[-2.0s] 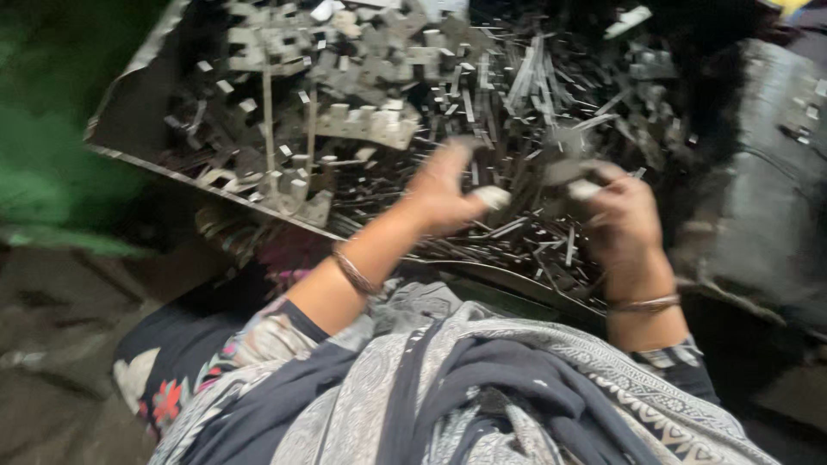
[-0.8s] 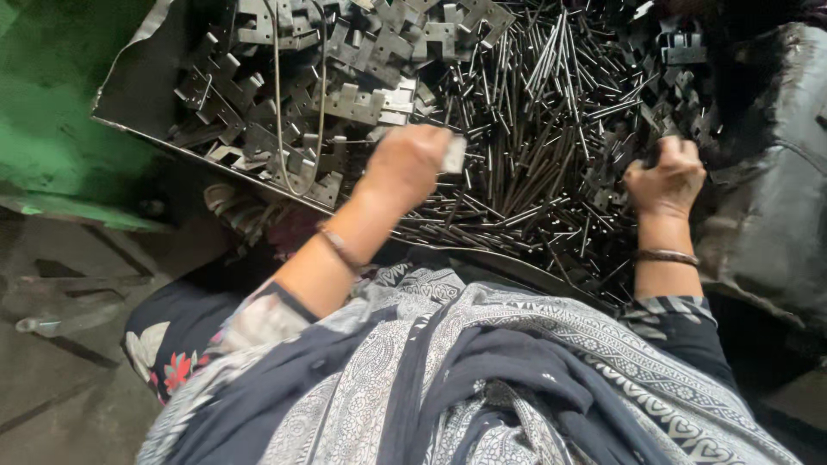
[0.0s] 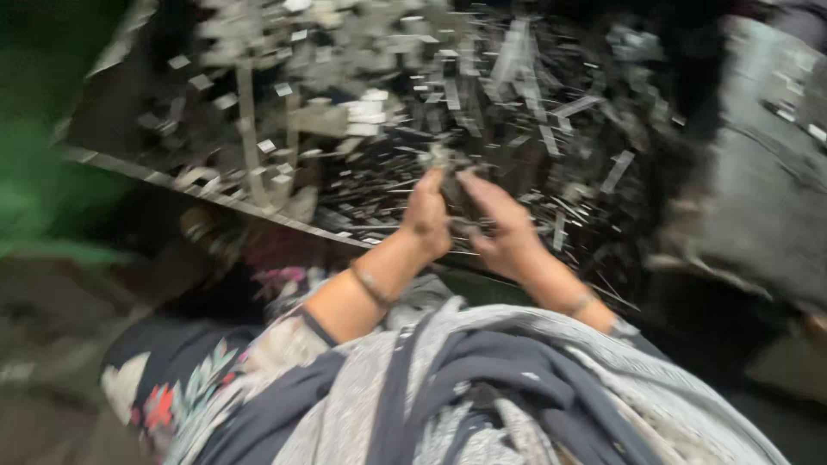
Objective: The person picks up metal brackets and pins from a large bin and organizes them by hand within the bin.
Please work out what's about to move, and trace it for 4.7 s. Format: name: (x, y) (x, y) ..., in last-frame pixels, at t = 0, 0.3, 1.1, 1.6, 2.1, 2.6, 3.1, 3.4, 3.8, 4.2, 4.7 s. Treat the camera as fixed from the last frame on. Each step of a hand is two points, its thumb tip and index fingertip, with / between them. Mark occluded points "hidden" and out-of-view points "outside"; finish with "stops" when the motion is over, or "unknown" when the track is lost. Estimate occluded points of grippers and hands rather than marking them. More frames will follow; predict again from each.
shiny steel hinge leaf: (441, 171) (663, 126) hidden hidden hidden hidden hidden hidden hidden hidden hidden
dark steel hinge leaf: (457, 191) (680, 150) hidden hidden hidden hidden hidden hidden hidden hidden hidden
shiny steel hinge leaf: hidden hidden (266, 122) (416, 180) (410, 173) (780, 114) (777, 107) hidden hidden hidden hidden
dark steel hinge leaf: hidden hidden hidden (634, 140) (434, 168) (801, 117) (813, 99) hidden hidden hidden hidden
shiny steel hinge leaf: hidden hidden hidden hidden hidden hidden (376, 124) (382, 122) (419, 159) (406, 188) (719, 116)
dark steel hinge leaf: hidden hidden hidden hidden hidden hidden hidden (587, 122) (598, 156) (449, 176) (743, 119)
left hand: (452, 157)/(467, 160) (356, 189)/(344, 147) (248, 90)/(264, 73) (421, 187)/(425, 186) (414, 161)/(430, 147) (326, 138)/(296, 118) (398, 134)/(387, 128) (398, 142)/(392, 122) (407, 167)/(413, 159) (416, 166)/(429, 154) (365, 158)/(367, 122)
right hand: (479, 216)/(474, 176) (672, 185)/(676, 157) (607, 190)/(625, 177) (634, 131)/(643, 119) (445, 167)/(438, 130) (761, 148)/(810, 123) (575, 154)/(576, 114) (578, 158)/(582, 118) (625, 165)/(617, 154) (474, 198)/(473, 169) (723, 141)/(753, 126)

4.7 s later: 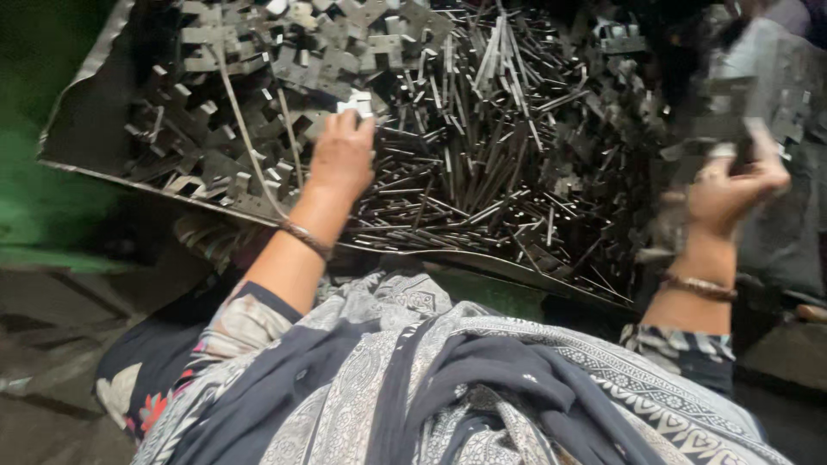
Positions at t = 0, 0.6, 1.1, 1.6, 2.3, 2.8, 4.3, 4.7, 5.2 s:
shiny steel hinge leaf: hidden (319, 89) (421, 161) (391, 131) (416, 180) (625, 131) hidden hidden hidden
dark steel hinge leaf: hidden hidden (608, 138) (507, 152) (500, 155) (643, 140) hidden hidden hidden
shiny steel hinge leaf: hidden hidden hidden hidden hidden hidden (398, 183) (366, 139) (524, 144)
dark steel hinge leaf: hidden hidden hidden hidden hidden hidden (633, 138) (554, 112) (541, 149)
left hand: (369, 156)/(371, 120) (328, 105)/(334, 96) (411, 157)/(413, 150) (402, 165)/(409, 126) (415, 155)/(431, 146) (376, 146)/(356, 123) (401, 186)/(399, 187) (400, 137)/(403, 132) (474, 182)/(463, 144)
right hand: (723, 140)/(751, 126) (580, 158)/(569, 123) (623, 142)/(636, 132) (514, 178)/(517, 149) (505, 180)/(510, 147) (649, 160)/(637, 148) (642, 152)/(639, 139) (573, 137)/(586, 125) (557, 169)/(545, 145)

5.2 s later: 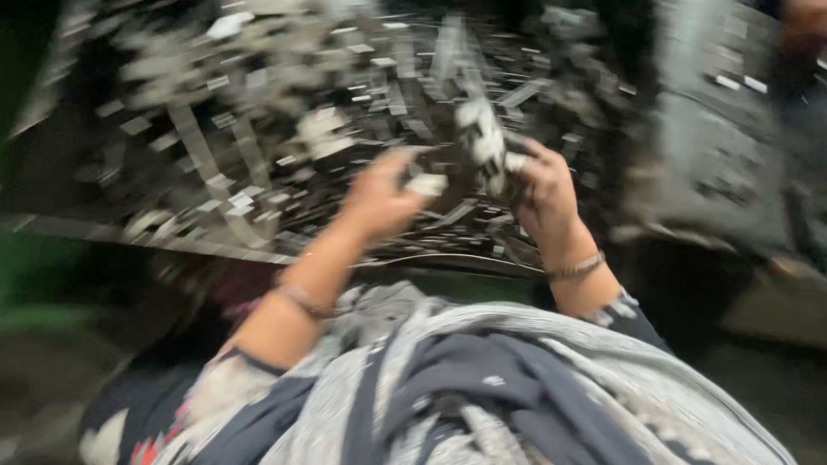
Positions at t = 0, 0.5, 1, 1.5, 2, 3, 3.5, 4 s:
shiny steel hinge leaf: hidden (326, 124) (251, 104) (435, 208) (428, 229) (408, 177) (741, 142) hidden
dark steel hinge leaf: hidden hidden (510, 208) (562, 162) (537, 176) (426, 177) (756, 145) hidden
left hand: (432, 188)/(417, 151) (325, 135)/(335, 126) (253, 132)/(254, 92) (420, 211)/(421, 215) (413, 229)/(410, 228) (437, 190)/(422, 176) (268, 150)/(286, 131) (311, 149)/(294, 132)
right hand: (511, 165)/(496, 143) (752, 170)/(778, 140) (509, 222)/(503, 200) (567, 152)/(562, 124) (533, 161)/(518, 154) (445, 222)/(421, 195) (703, 154)/(729, 109) (523, 249)/(519, 219)

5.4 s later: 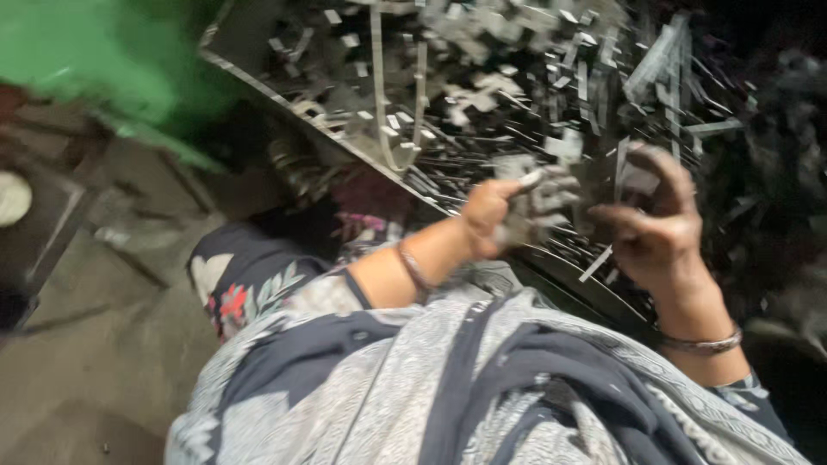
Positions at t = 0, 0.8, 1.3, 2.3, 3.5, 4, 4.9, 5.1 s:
shiny steel hinge leaf: (527, 196) (718, 189) hidden hidden hidden hidden hidden hidden
dark steel hinge leaf: (623, 178) (733, 202) hidden hidden hidden hidden hidden hidden
shiny steel hinge leaf: hidden hidden hidden (477, 170) (478, 175) (482, 177) (486, 179) (489, 182)
left hand: (532, 175)/(561, 176) (447, 159)/(421, 130) (453, 157)/(437, 135) (476, 171)/(488, 152) (476, 176)/(485, 159) (477, 182)/(487, 160) (484, 178)/(492, 162) (493, 175)/(495, 163)
right hand: (601, 221)/(586, 208) (747, 224)/(751, 183) outside (676, 296)/(772, 252) (715, 288)/(779, 280) (715, 279)/(757, 263) (729, 216)/(798, 200) (725, 249)/(813, 253)

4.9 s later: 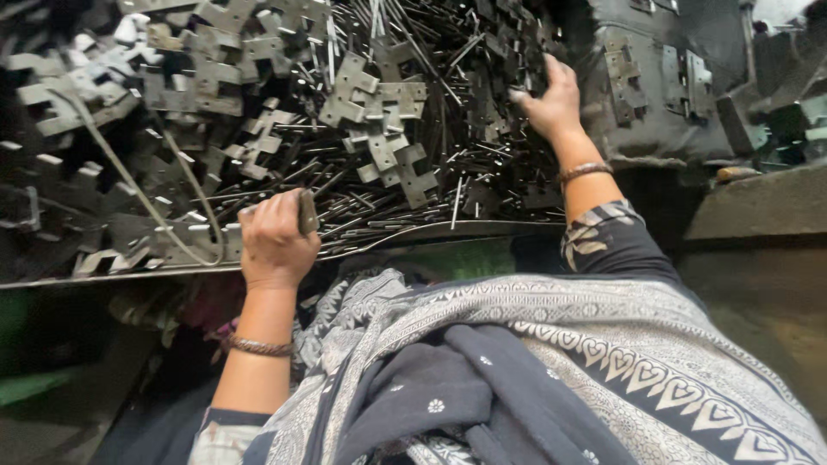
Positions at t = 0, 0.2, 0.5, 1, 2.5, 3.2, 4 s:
shiny steel hinge leaf: (308, 212) (311, 215) (313, 217) (311, 217) (319, 211) (320, 212) (321, 222)
left hand: (306, 213)/(300, 195) (309, 207)/(302, 195) (313, 211)/(306, 197) (310, 210)/(303, 195) (318, 210)/(309, 193) (319, 214)/(312, 196) (318, 226)/(312, 203)
right hand: (516, 97)/(547, 56) (535, 119)/(586, 83) (526, 118)/(574, 67) (506, 103)/(543, 34) (514, 59)/(521, 15) (517, 100)/(525, 47) (503, 89)/(530, 30)

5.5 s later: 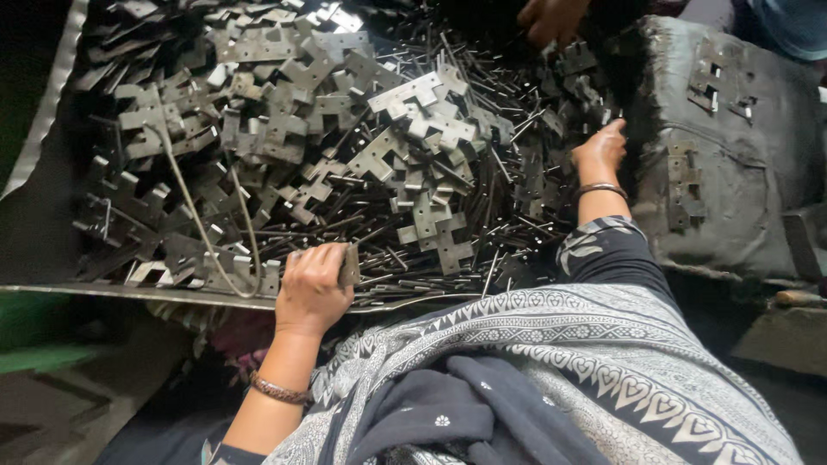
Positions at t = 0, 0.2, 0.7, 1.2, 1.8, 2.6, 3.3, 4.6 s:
shiny steel hinge leaf: (349, 265) (349, 265) (348, 265) (348, 265) (333, 256) (255, 256) (397, 216) hidden
dark steel hinge leaf: hidden hidden (605, 118) (594, 151) (462, 91) (456, 178) (414, 205) hidden
left hand: (345, 271)/(342, 248) (346, 268)/(341, 249) (343, 276)/(340, 248) (338, 270)/(339, 247) (323, 258)/(324, 258) (247, 228)/(261, 215) (302, 218)/(297, 199) (275, 227)/(277, 226)
right hand: (571, 148)/(614, 112) (574, 148)/(611, 116) (581, 147)/(606, 128) (592, 159)/(606, 148) (460, 125)/(470, 89) (473, 131)/(469, 129) (428, 226)/(417, 194) (393, 177)/(347, 150)

